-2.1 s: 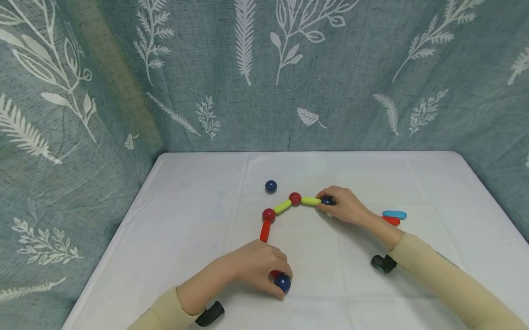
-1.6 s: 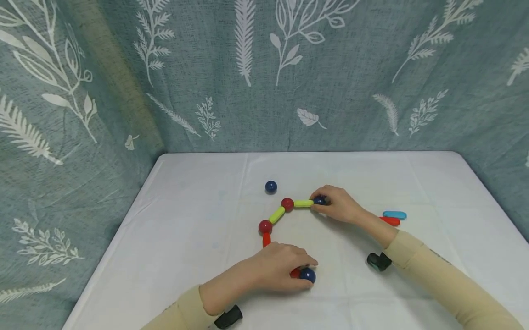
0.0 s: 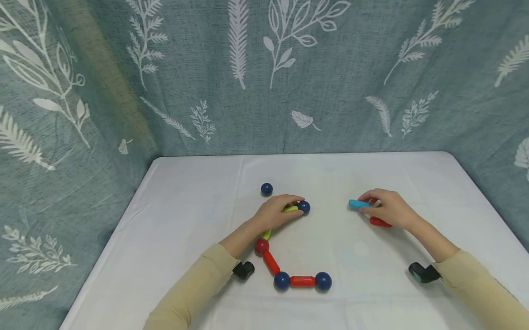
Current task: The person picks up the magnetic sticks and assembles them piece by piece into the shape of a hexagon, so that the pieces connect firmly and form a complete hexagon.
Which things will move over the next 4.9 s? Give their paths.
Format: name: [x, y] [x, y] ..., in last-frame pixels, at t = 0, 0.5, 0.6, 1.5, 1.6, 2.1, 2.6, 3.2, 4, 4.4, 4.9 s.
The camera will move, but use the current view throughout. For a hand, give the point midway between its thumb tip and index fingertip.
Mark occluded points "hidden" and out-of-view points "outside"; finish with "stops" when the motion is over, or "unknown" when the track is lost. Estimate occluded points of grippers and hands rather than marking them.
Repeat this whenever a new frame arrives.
magnetic stick and ball assembly: [269, 247] [266, 251] [266, 250] [259, 258] stops
light blue magnetic stick: [360, 204] [314, 210] [314, 209] [296, 210] stops
dark blue magnetic ball: [266, 190] [266, 190] [266, 190] [266, 190] [266, 190] [266, 190] [288, 192] [312, 210] stops
red magnetic stick: [381, 222] [381, 222] [381, 222] [381, 222] [381, 222] [381, 222] [381, 222] [381, 222] [379, 221] [378, 221] [358, 220]
left hand: [291, 205] [285, 207] [285, 207] [278, 210] [278, 210] [277, 211] [278, 212] [278, 212] [298, 207] [296, 208] unknown
right hand: [346, 205] [304, 209] [303, 209] [285, 206] [282, 203] [258, 185] [277, 191] [300, 207] [315, 208] [359, 215] [340, 219]

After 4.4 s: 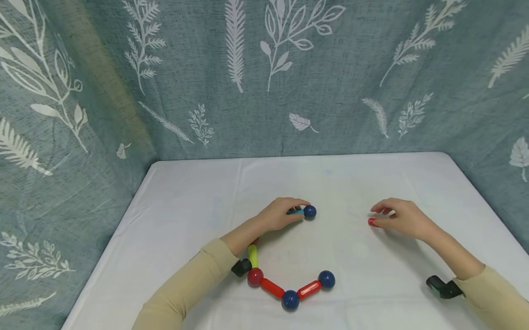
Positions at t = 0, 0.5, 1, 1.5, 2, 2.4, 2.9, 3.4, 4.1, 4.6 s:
magnetic stick and ball assembly: [260, 258] [259, 259] [259, 259] [283, 253] [294, 232] [294, 228] [295, 226] [297, 226] [304, 224] [303, 224]
light blue magnetic stick: [296, 212] [296, 212] [296, 213] [293, 215] [318, 205] [318, 206] [316, 211] [319, 208] [325, 208] [325, 207]
dark blue magnetic ball: [310, 212] [310, 212] [309, 212] [309, 212] [333, 211] [333, 214] hidden hidden [336, 222] [338, 222]
red magnetic stick: [377, 222] [356, 221] [328, 218] [321, 217] [335, 229] [328, 233] [324, 238] [325, 236] [330, 235] [330, 236]
right hand: [357, 216] [339, 221] [312, 219] [297, 211] [317, 211] [316, 229] [311, 232] [307, 209] [316, 209] [318, 207]

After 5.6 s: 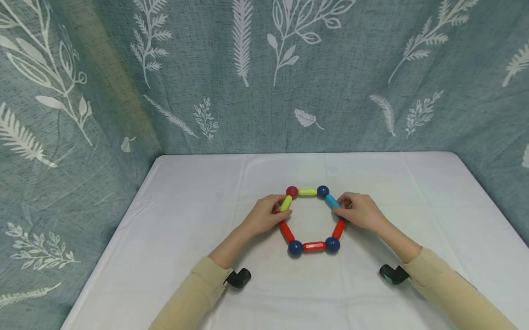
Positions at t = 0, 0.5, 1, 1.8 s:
left hand: [278, 203] [277, 212] [276, 204] [249, 169]
right hand: [323, 205] [322, 210] [322, 203] [350, 169]

